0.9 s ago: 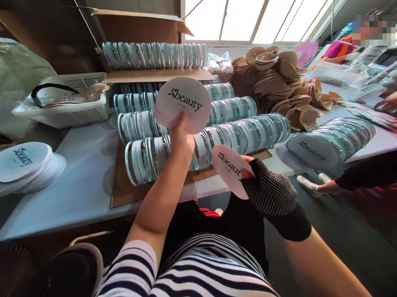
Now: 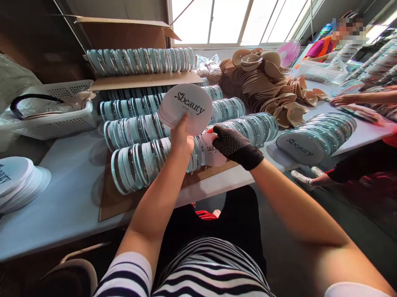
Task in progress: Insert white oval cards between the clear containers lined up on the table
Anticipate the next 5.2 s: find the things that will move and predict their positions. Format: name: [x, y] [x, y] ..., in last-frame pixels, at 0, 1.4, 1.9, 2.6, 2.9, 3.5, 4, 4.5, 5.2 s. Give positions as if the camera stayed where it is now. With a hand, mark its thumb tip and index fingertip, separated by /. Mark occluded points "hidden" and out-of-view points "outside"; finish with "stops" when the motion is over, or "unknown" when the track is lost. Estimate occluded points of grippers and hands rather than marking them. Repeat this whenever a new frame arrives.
stack of white oval cards: [186, 110] [187, 110] [179, 112] [162, 114] [163, 116] [163, 114] [166, 115] [140, 112] [139, 115]
white oval card: hidden hidden hidden [201, 165] [197, 158] [190, 156] hidden hidden hidden
white oval card: hidden hidden hidden hidden hidden hidden hidden [210, 119] [177, 160]
left hand: [188, 113]/[180, 107] [190, 117]/[180, 109] [188, 120]/[183, 114] [160, 120]/[155, 112] [162, 120]/[156, 113] [162, 122]/[157, 115] [167, 122]/[161, 115] [140, 123]/[132, 113] [135, 122]/[129, 114]
right hand: [214, 140]/[209, 134] [202, 150]/[206, 155] [202, 122]/[201, 105] [208, 164]/[210, 153] [202, 151]/[204, 148] [196, 157]/[196, 156] [195, 123]/[197, 101] [212, 136]/[223, 116] [180, 155]/[183, 153]

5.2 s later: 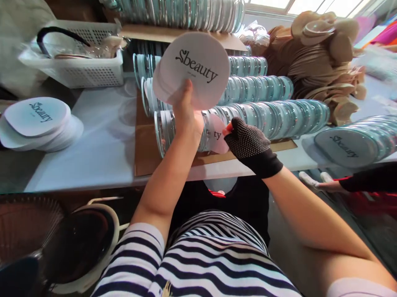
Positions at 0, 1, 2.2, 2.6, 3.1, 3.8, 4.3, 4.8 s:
stack of white oval cards: [192, 71] [194, 75] hidden [162, 79] [161, 81] [160, 85] [160, 90] [168, 72]
white oval card: hidden [204, 72] [198, 134] [190, 135] [186, 136] hidden hidden hidden
left hand: [186, 80]/[177, 69] [196, 82]/[194, 78] unknown
right hand: [225, 129]/[225, 127] [226, 97]/[220, 80] [205, 132]/[204, 125] [197, 142]/[196, 141] [190, 138]/[191, 125] [187, 140]/[185, 132] [182, 154]/[190, 149] [215, 82]/[228, 54]

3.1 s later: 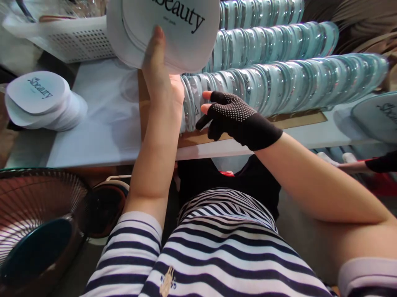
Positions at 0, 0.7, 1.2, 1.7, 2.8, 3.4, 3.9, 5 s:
stack of white oval cards: [164, 31] [163, 37] [163, 48] [171, 14] [132, 24] [136, 28] [136, 23] [138, 35]
white oval card: hidden hidden hidden hidden [224, 107] [184, 115] [176, 105] hidden
left hand: [156, 28]/[159, 23] [159, 27]/[161, 24] [161, 27]/[159, 14] [169, 29]/[158, 21] [127, 33]/[120, 23] [114, 27]/[124, 22] [125, 34]/[118, 23] [123, 41]/[138, 35]
right hand: [201, 107]/[201, 94] [197, 110]/[194, 103] [192, 127]/[201, 123] [238, 18]/outside [248, 106]/[250, 64] [189, 109]/[191, 105] [185, 112]/[183, 114] [169, 93]/[165, 114]

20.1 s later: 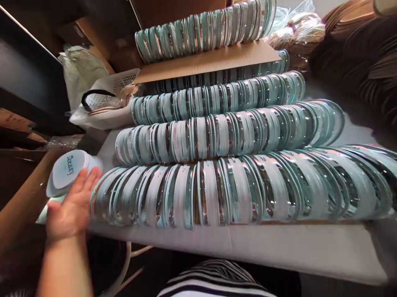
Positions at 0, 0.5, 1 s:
row of clear containers: [233, 190] [236, 183] [217, 203]
left hand: [65, 188]/[96, 165] [113, 214]/[98, 196] [92, 216]/[99, 189]

